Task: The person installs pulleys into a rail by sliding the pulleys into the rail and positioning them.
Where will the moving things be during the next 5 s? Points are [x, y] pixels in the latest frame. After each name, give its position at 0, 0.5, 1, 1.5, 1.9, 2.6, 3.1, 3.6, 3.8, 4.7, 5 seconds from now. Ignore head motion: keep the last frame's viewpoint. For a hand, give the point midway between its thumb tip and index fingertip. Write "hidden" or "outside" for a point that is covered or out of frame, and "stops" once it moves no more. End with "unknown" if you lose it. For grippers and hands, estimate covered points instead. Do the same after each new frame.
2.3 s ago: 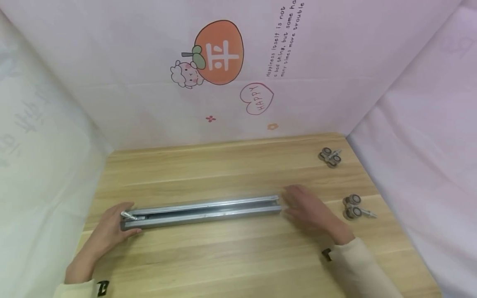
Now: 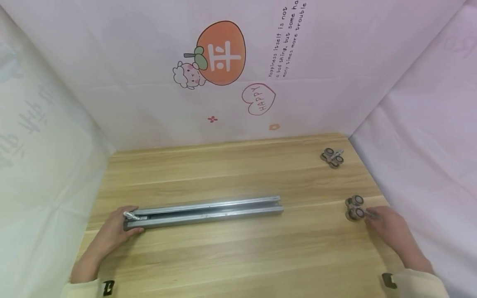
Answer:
four-wheel metal pulley with bolt: [356, 209] [357, 209] [355, 208] [351, 205] [346, 204] [342, 206] [343, 206] [342, 206] [342, 205] [340, 206] [336, 206]
right hand: [372, 215] [371, 215] [374, 216] [371, 211] [364, 205] [352, 201] [350, 203] [351, 203] [351, 204] [350, 203] [346, 203]

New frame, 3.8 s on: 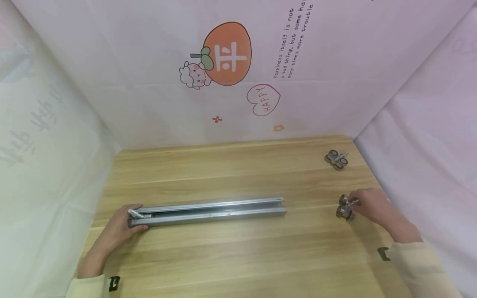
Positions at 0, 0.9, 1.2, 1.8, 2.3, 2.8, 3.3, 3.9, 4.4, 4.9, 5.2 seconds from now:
four-wheel metal pulley with bolt: [346, 207] [344, 208] [339, 208] [328, 207] [315, 206] [303, 205] [297, 205] [293, 205] [291, 204] [288, 204] [285, 205]
right hand: [355, 206] [354, 205] [350, 205] [337, 205] [324, 204] [314, 203] [306, 204] [301, 204] [301, 203] [295, 204] [293, 205]

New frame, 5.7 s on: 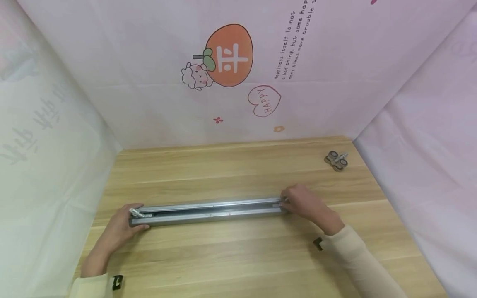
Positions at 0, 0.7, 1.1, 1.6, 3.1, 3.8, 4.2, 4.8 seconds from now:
four-wheel metal pulley with bolt: [281, 204] [277, 206] [274, 206] [267, 206] [248, 209] [241, 209] [235, 210] [226, 210]
right hand: [286, 205] [283, 206] [279, 206] [272, 207] [255, 208] [248, 207] [242, 207] [234, 209]

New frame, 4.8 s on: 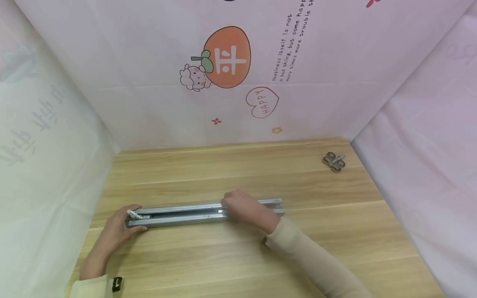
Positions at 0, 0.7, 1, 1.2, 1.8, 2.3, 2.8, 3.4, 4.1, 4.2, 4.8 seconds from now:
four-wheel metal pulley with bolt: [224, 211] [215, 211] [210, 212] [207, 212] stops
right hand: [232, 209] [223, 210] [218, 210] [215, 210] [207, 211] [206, 210] [214, 204] [279, 163] [329, 148] [332, 150] [331, 156]

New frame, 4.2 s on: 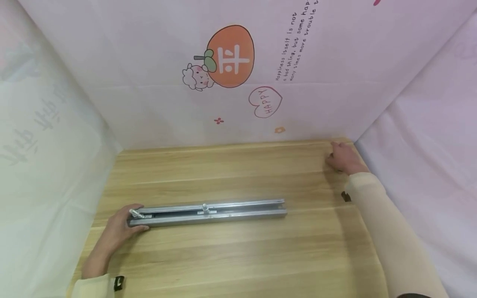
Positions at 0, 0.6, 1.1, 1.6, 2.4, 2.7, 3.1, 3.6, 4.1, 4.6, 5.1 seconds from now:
four-wheel metal pulley with bolt: [333, 160] [331, 159] [330, 159] [328, 165] [327, 174] [327, 176] [329, 175] [333, 179] stops
right hand: [335, 150] [334, 156] [333, 160] [333, 166] [330, 177] [331, 178] [329, 173] [341, 163] [338, 168] [338, 171] [342, 170]

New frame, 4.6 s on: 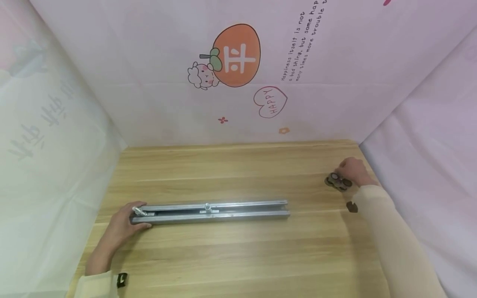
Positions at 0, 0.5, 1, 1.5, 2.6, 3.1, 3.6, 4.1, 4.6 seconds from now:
four-wheel metal pulley with bolt: [338, 181] [338, 181] [338, 183] [338, 188] [336, 192] [335, 192] [335, 192] [327, 194] [312, 200]
right hand: [343, 173] [347, 172] [347, 168] [347, 171] [342, 186] [343, 188] [343, 188] [336, 191] [320, 199]

